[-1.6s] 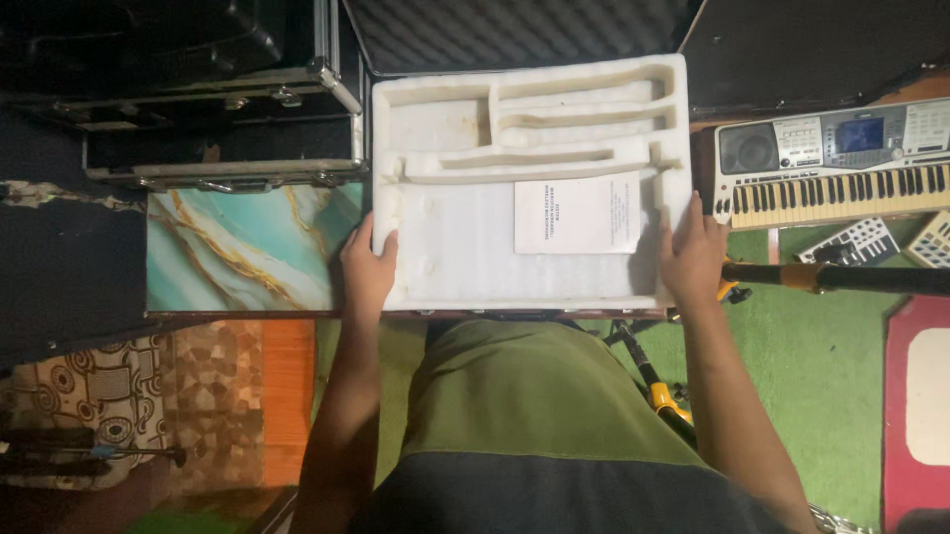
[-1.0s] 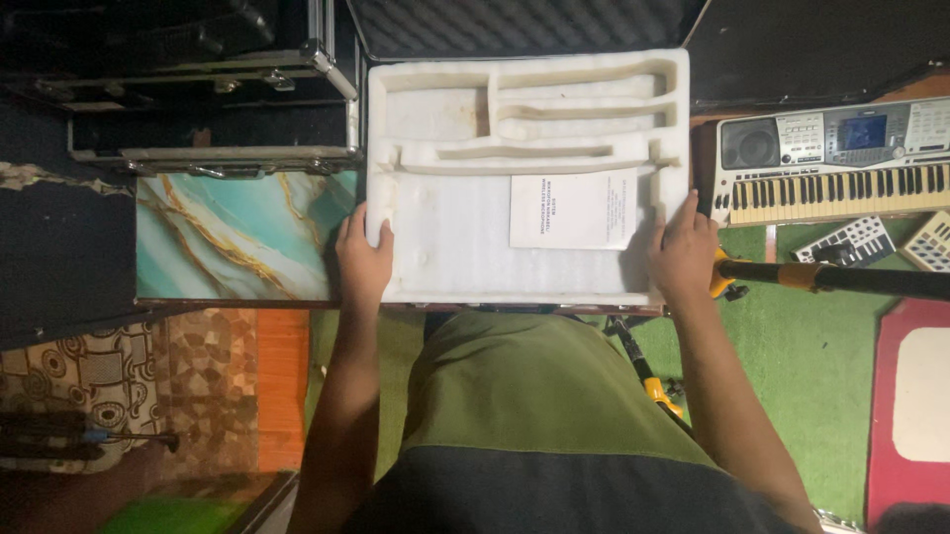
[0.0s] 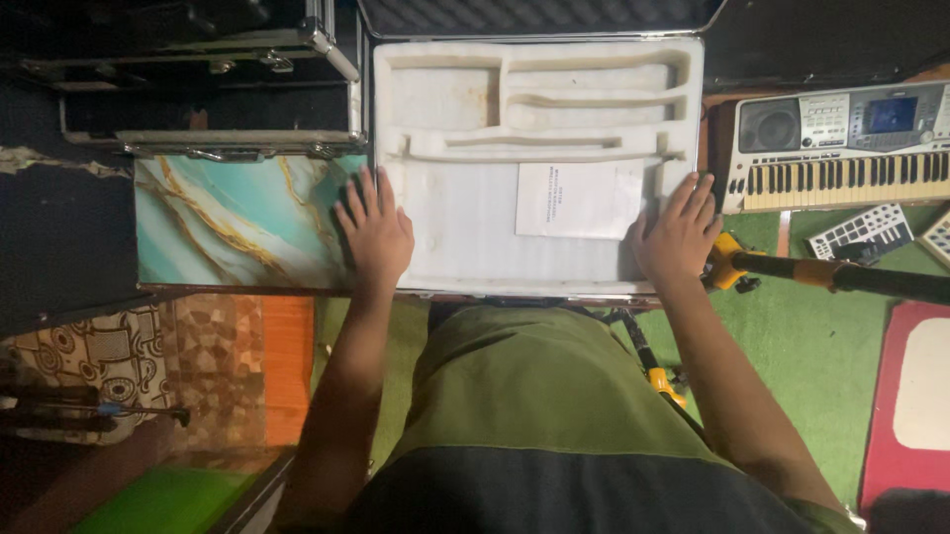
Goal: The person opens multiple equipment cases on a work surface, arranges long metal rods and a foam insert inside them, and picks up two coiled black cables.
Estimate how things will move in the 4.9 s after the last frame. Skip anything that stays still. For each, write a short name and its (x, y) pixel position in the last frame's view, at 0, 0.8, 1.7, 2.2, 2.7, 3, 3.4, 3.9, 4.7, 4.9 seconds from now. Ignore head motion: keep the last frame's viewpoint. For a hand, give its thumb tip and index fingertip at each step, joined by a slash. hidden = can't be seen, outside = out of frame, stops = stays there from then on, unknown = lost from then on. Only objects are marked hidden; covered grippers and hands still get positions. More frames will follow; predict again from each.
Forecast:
white paper manual: (579, 199) (579, 199) (579, 199) (579, 199) (570, 201) (566, 202) (529, 230) (519, 243) (525, 248) (525, 248)
left hand: (402, 215)/(379, 172) (452, 128)/(433, 79) (525, 123)/(522, 73) (524, 123)/(523, 72) (529, 200)/(513, 192) (524, 210)/(505, 186) (486, 241)/(468, 226) (474, 253)/(458, 238) (456, 192)/(433, 150) (436, 178)/(404, 113)
right hand: (643, 220)/(699, 179) (626, 122)/(647, 78) (592, 118)/(608, 73) (593, 118)/(610, 72) (610, 199)/(622, 186) (596, 226)/(605, 189) (571, 250)/(567, 221) (568, 261)/(558, 232) (608, 200)/(631, 158) (659, 179)/(691, 119)

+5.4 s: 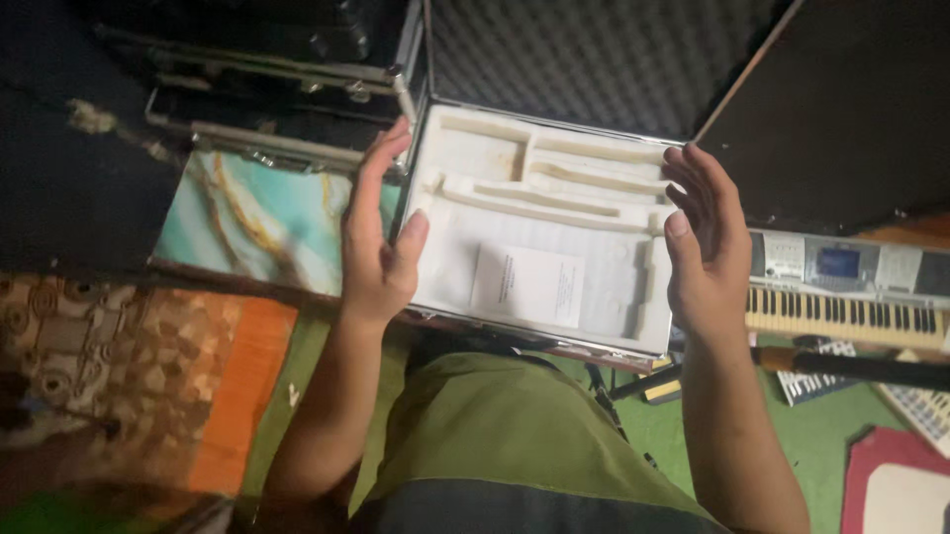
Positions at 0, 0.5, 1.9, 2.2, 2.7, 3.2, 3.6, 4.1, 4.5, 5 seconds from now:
left hand: (422, 214)/(402, 144) (228, 371)/(169, 318) unknown
right hand: (669, 215)/(692, 152) (491, 227)/(483, 171) outside outside outside outside outside outside outside outside

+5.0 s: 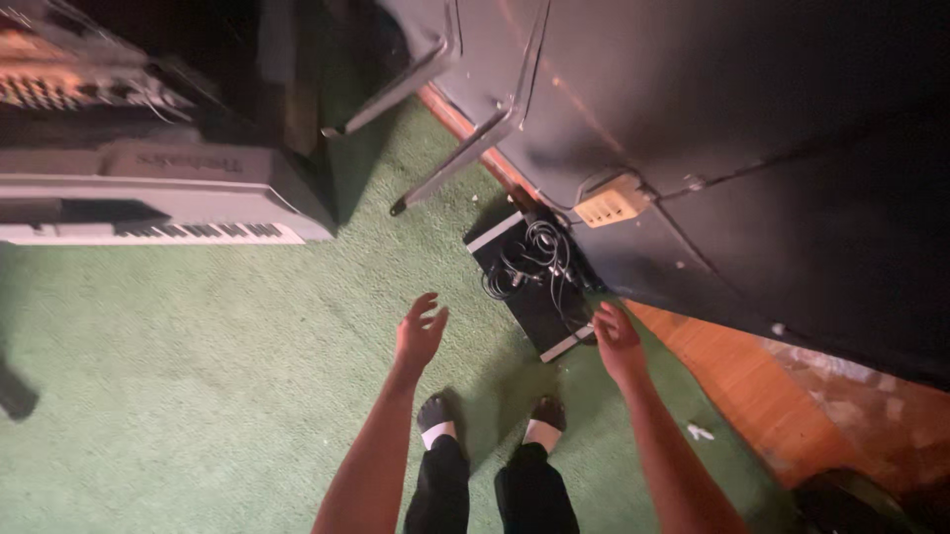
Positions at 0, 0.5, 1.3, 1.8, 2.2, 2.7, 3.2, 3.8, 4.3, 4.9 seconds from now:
coiled black cable with silver plugs: (508, 273) (508, 273) (501, 254) (516, 245) (515, 254) (484, 298) (455, 384) (455, 422) (517, 410) (665, 481)
coiled black cable: (548, 249) (548, 249) (538, 233) (551, 233) (558, 242) (542, 274) (525, 347) (547, 406) (608, 424) (753, 531)
left hand: (446, 312)/(433, 294) (483, 271)/(449, 259) (507, 260)/(476, 257) (523, 238)/(504, 240) (515, 245)/(505, 235) (476, 285)/(482, 281) (439, 379)/(451, 365) (439, 399)/(455, 384) (511, 387)/(524, 372) (657, 451)/(674, 438)
right hand: (593, 317)/(602, 299) (550, 251)/(581, 231) (540, 244)/(555, 235) (543, 241)/(553, 239) (554, 239)/(572, 227) (548, 285)/(550, 272) (544, 368)/(529, 351) (570, 424)/(556, 392) (626, 449)/(612, 422) outside/(749, 522)

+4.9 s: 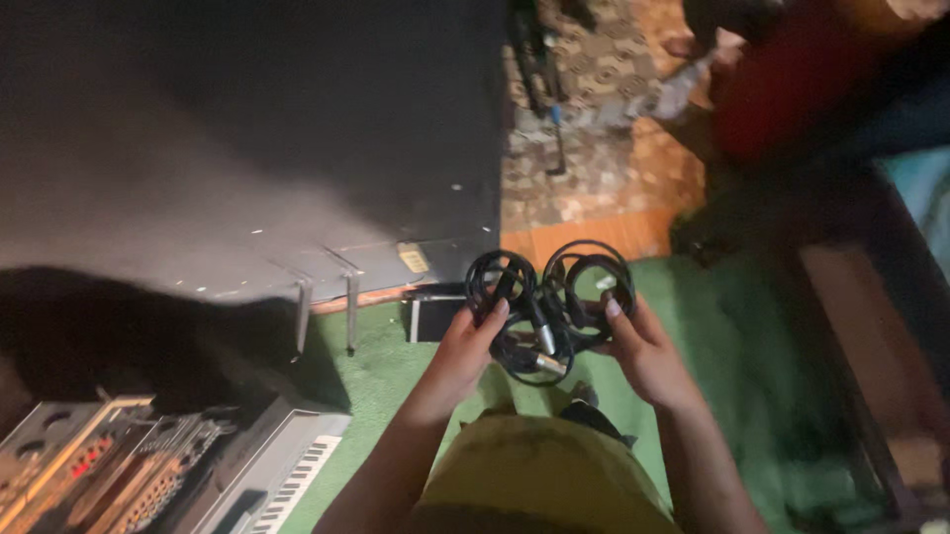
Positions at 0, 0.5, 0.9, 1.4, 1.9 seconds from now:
coiled black cable with silver plugs: (515, 311) (758, 288) (939, 313) outside outside
coiled black cable: (588, 288) (875, 303) outside outside outside
left hand: (502, 301)/(512, 286) (749, 272)/(763, 267) (943, 295)/outside outside outside
right hand: (613, 303)/(597, 290) (902, 333)/(873, 322) outside outside outside

